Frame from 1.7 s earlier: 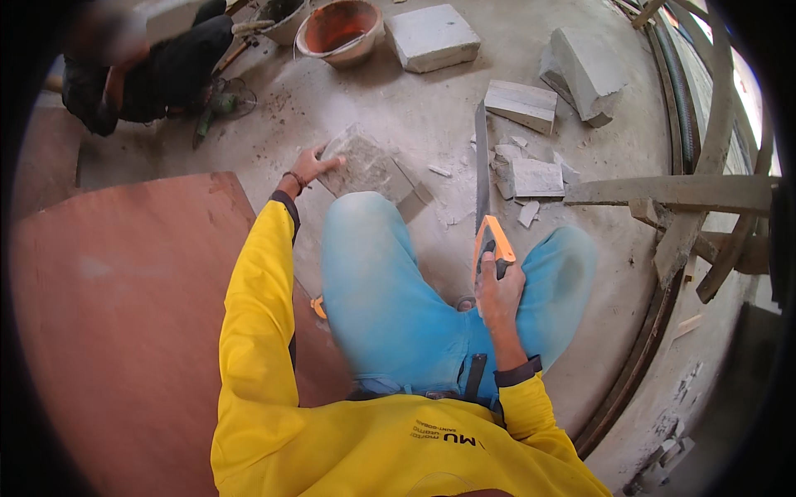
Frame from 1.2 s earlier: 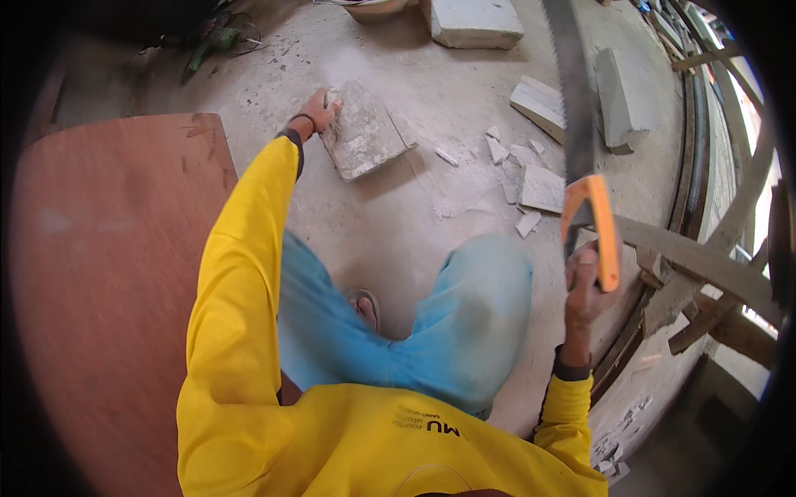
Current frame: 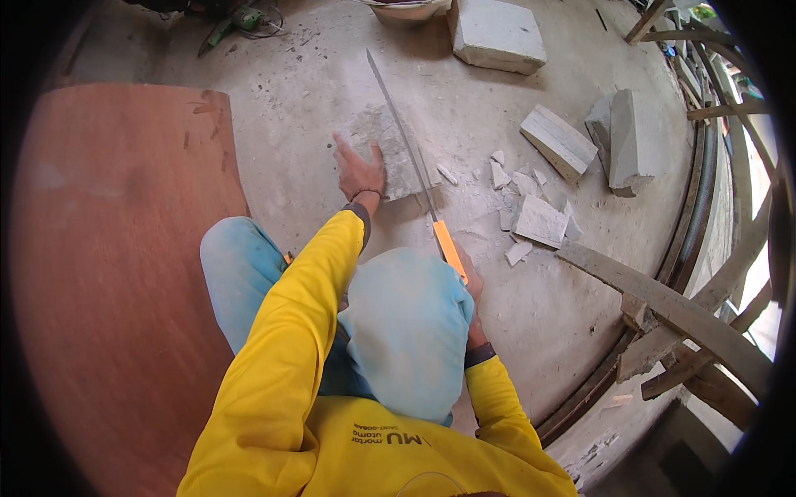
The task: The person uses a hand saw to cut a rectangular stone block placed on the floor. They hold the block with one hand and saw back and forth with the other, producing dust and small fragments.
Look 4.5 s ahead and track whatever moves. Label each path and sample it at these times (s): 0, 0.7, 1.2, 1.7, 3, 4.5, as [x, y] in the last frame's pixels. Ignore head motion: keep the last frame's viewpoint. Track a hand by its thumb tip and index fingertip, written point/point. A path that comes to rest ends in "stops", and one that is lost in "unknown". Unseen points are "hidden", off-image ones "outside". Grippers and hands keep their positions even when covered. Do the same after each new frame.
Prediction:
hand saw with orange handle: [417, 170] [410, 151] [401, 126] [392, 107] [401, 130] [406, 137]
right hand: [440, 274]/[451, 247] [430, 249]/[439, 225] [422, 207]/[432, 181] [422, 176]/[430, 154] [435, 191]/[440, 175] [431, 231]/[441, 204]

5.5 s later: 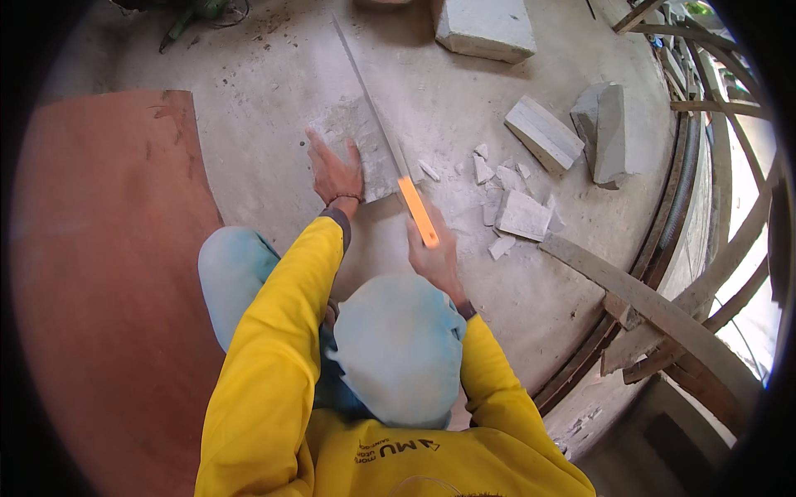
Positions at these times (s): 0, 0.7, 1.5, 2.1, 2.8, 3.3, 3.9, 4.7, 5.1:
hand saw with orange handle: [386, 134] [395, 172] [398, 199] [716, 198] [657, 198] [608, 196] [614, 195] [612, 200] [611, 202]
rough gray stone block: [363, 152] [363, 150] [366, 161] [370, 151] [371, 138] [370, 139] [381, 139] [366, 136] [370, 140]
left hand: [350, 142]/[304, 132] [347, 142]/[302, 133] [337, 146]/[299, 136] [345, 134]/[306, 124] [355, 126]/[315, 112] [354, 121]/[310, 110] [361, 113]/[319, 100] [350, 119]/[308, 107] [351, 120]/[310, 108]
right hand: [414, 242]/[423, 215] [426, 278]/[432, 254] [417, 297]/[425, 268] [662, 296]/[641, 300] [574, 318]/[603, 297] [502, 318]/[544, 297] [502, 314]/[538, 290] [507, 322]/[537, 295] [508, 317]/[535, 293]

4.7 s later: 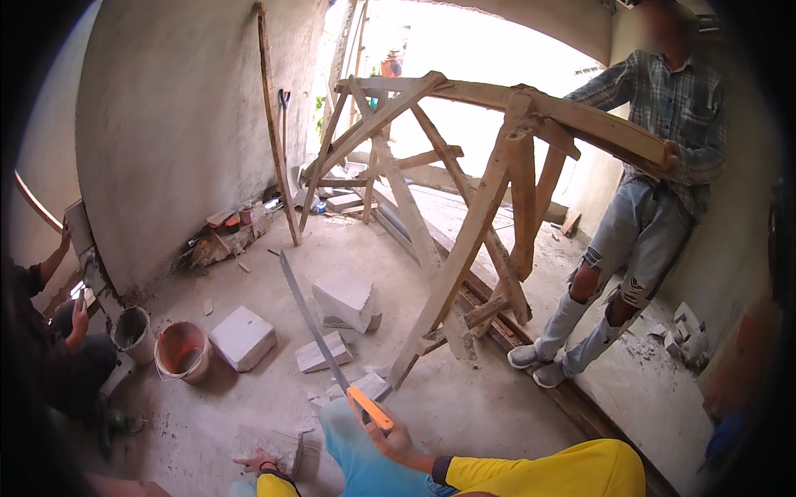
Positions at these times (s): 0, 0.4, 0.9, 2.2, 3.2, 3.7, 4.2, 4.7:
hand saw with orange handle: [323, 348] [329, 347] [331, 348] [328, 349] [325, 305] [283, 438] [299, 435] [286, 440]
rough gray stone block: [272, 450] [276, 449] [285, 435] [275, 439] [273, 447] stops
left hand: [255, 448]/[229, 458] [256, 448]/[230, 458] [259, 429]/[232, 439] [259, 425]/[233, 436] [264, 443]/[240, 460] [260, 445]/[236, 462] [262, 444]/[237, 461] [264, 451]/[238, 465]
right hand: [369, 425]/[369, 404] [371, 424]/[372, 405] [365, 421]/[367, 401] [366, 420]/[368, 400] [405, 365]/[405, 337] [326, 448]/[324, 434] [348, 454]/[344, 441] [345, 454]/[338, 444]

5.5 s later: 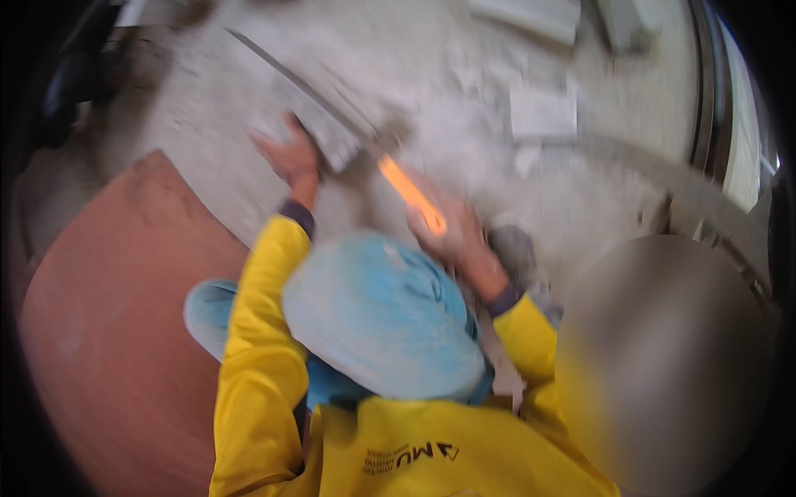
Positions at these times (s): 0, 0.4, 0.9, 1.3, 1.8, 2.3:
hand saw with orange handle: [348, 125] [378, 141] [375, 133] [358, 112] [361, 116] [325, 97]
rough gray stone block: [330, 122] [331, 124] [325, 115] [319, 106] [316, 105] [312, 100]
left hand: [287, 110]/[252, 116] [305, 112]/[257, 129] [310, 113]/[259, 129] [299, 100]/[250, 121] [299, 102]/[252, 124] [297, 93]/[249, 114]
right hand: [414, 214]/[412, 175] [446, 239]/[444, 199] [446, 231]/[443, 191] [435, 204]/[431, 169] [444, 212]/[438, 175] [408, 171]/[399, 134]

